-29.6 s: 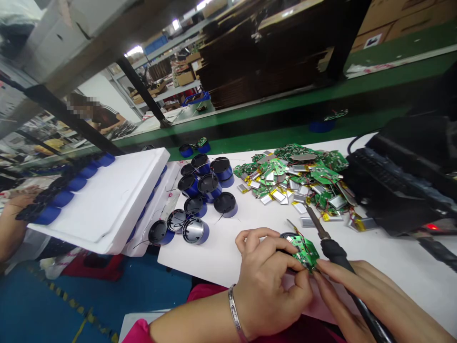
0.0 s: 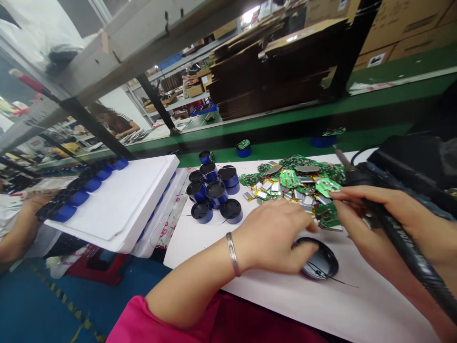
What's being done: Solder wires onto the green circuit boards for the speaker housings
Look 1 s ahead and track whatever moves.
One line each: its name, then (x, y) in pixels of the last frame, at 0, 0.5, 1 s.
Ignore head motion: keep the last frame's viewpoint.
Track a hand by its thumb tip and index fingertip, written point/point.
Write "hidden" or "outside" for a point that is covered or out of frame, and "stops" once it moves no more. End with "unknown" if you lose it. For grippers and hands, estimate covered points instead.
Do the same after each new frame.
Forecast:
black soldering iron: hidden (404, 300) (381, 260)
green circuit board with battery: hidden (322, 246) (328, 262)
left hand: (318, 246)/(316, 234) (301, 259)/(308, 263) (322, 258)/(327, 263)

